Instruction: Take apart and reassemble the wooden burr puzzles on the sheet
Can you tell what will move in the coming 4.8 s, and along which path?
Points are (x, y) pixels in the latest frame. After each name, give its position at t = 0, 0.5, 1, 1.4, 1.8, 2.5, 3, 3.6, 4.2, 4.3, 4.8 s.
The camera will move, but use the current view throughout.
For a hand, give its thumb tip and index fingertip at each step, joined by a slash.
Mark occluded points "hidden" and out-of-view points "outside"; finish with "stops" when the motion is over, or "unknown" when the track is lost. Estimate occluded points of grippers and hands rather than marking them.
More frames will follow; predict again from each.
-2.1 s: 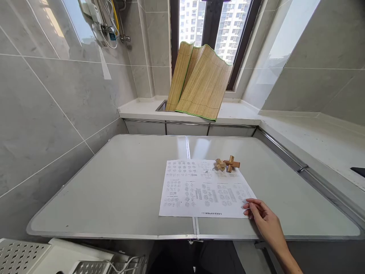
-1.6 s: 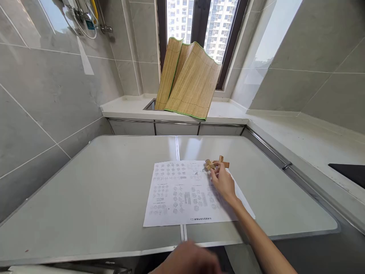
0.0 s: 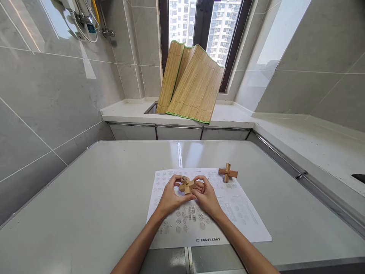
light wooden burr puzzle: (186, 186) (181, 181) (186, 184) (185, 186) (184, 189) (184, 190) (183, 193) (162, 173) stops
brown wooden cross puzzle: (228, 173) (228, 173) (228, 173) (228, 173) (228, 173) (228, 173) (228, 173) (228, 173) (226, 172) (226, 172) (189, 183)
left hand: (195, 197)/(186, 181) (186, 184)/(181, 175) (192, 193)/(187, 176) (186, 193)/(177, 179) (189, 199)/(180, 183) (187, 196)/(183, 179) (190, 201)/(188, 187) (168, 176)/(165, 167) (181, 188)/(185, 188) (183, 189)/(187, 190) (194, 199)/(183, 173)
right hand: (190, 190)/(195, 181) (191, 190)/(188, 183) (191, 187)/(188, 183) (197, 181)/(195, 182) (194, 185)/(194, 186) (190, 191)/(191, 191) (192, 185)/(190, 189) (198, 178)/(197, 184) (234, 170)/(236, 174) (231, 170)/(232, 176) (198, 180)/(196, 184)

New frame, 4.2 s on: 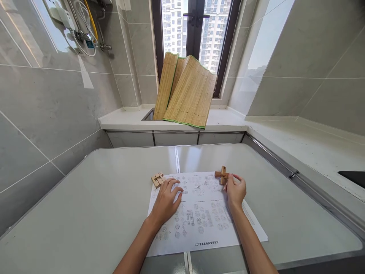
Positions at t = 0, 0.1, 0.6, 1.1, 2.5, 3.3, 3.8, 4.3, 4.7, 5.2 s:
brown wooden cross puzzle: (223, 175) (223, 175) (186, 188) (183, 191) (183, 192) (186, 186) (193, 179) (187, 186) (183, 192) (182, 190)
left hand: (179, 193)/(183, 193) (181, 195)/(185, 195) (192, 204)/(181, 178) (190, 204)/(182, 180) (188, 206)/(181, 180) (189, 198)/(191, 193) (174, 188)/(176, 183) (173, 190)/(175, 179) (189, 208)/(179, 176) (186, 205)/(178, 177)
right hand: (230, 173)/(232, 177) (227, 173)/(228, 179) (196, 184)/(194, 188) (191, 189)/(189, 189) (194, 185)/(194, 194) (198, 182)/(197, 189) (204, 177)/(203, 185) (198, 181)/(198, 190) (195, 185)/(195, 195) (198, 182)/(199, 192)

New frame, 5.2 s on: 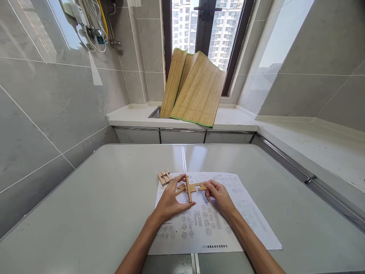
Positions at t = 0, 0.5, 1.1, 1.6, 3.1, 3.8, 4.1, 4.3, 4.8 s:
brown wooden cross puzzle: (189, 188) (187, 189) (188, 188) (186, 183) (179, 195) (179, 195) (180, 193) (179, 190) (174, 189)
left hand: (193, 204)/(186, 175) (193, 203)/(188, 178) (193, 204)/(186, 178) (184, 193)/(178, 172) (173, 184)/(173, 186) (176, 185)/(175, 185) (187, 199)/(185, 182) (184, 196)/(181, 180) (171, 181)/(167, 173)
right hand: (206, 181)/(206, 191) (205, 181)/(205, 192) (205, 181)/(205, 191) (211, 178)/(212, 187) (188, 201)/(186, 195) (189, 200)/(188, 195) (192, 197)/(187, 194) (194, 196)/(188, 193) (194, 195)/(190, 194)

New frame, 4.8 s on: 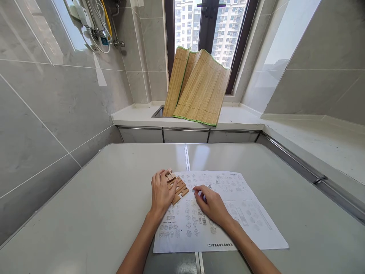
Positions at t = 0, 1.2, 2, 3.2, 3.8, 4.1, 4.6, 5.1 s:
light wooden burr puzzle: (169, 176) (166, 168) (205, 197) (205, 187) stops
left hand: (175, 180)/(171, 172) (174, 170)/(165, 160) (214, 213)/(210, 186) (210, 201)/(204, 180) (211, 202)/(205, 182) (211, 201)/(204, 183) (214, 204)/(206, 185) (205, 187)/(206, 185)
right hand: (198, 194)/(194, 193) (200, 191)/(196, 191) (211, 180)/(212, 180) (214, 192)/(209, 186) stops

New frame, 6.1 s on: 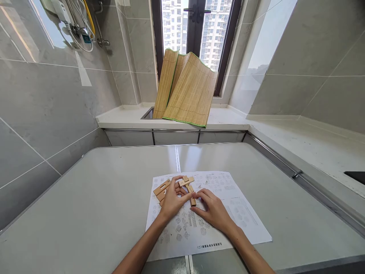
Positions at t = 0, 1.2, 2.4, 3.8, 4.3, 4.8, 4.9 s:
light wooden burr puzzle: (188, 186) (196, 194) (196, 195) (221, 176) stops
brown wooden cross puzzle: (162, 191) (162, 191) (162, 191) (168, 193) (171, 202) (169, 193) (169, 191)
left hand: (195, 194)/(185, 179) (200, 209)/(196, 186) (201, 209)/(197, 186) (175, 198)/(168, 182) (165, 188)/(162, 196) (168, 184)/(164, 196) (168, 183)/(167, 195)
right hand: (194, 207)/(194, 201) (204, 202)/(201, 192) (204, 193)/(202, 200) (226, 174)/(228, 183) (172, 216)/(178, 195) (180, 200)/(185, 193) (182, 198)/(186, 194)

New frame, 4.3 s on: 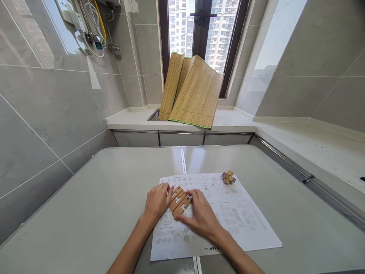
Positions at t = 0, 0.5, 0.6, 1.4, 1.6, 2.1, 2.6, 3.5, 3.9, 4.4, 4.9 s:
brown wooden cross puzzle: (179, 202) (178, 192) (179, 191) (184, 183) (184, 184) (183, 185) (184, 186) (184, 187) (183, 187) (184, 184) (186, 186)
left hand: (172, 188)/(169, 196) (176, 184)/(172, 196) (175, 183)/(174, 195) (183, 190)/(183, 181) (181, 191)/(182, 179) (177, 189)/(181, 178) (183, 192)/(184, 177) (183, 194)/(186, 179) (183, 194)/(184, 179) (179, 190)/(181, 180) (178, 190)/(179, 188)
right hand: (180, 216)/(185, 195) (188, 200)/(192, 193) (189, 198)/(193, 195) (193, 191)/(189, 189) (193, 192)/(187, 192) (189, 195)/(182, 195) (189, 195)/(184, 199) (189, 197)/(186, 203) (188, 199)/(187, 207) (191, 194)/(190, 202) (193, 192)/(191, 201)

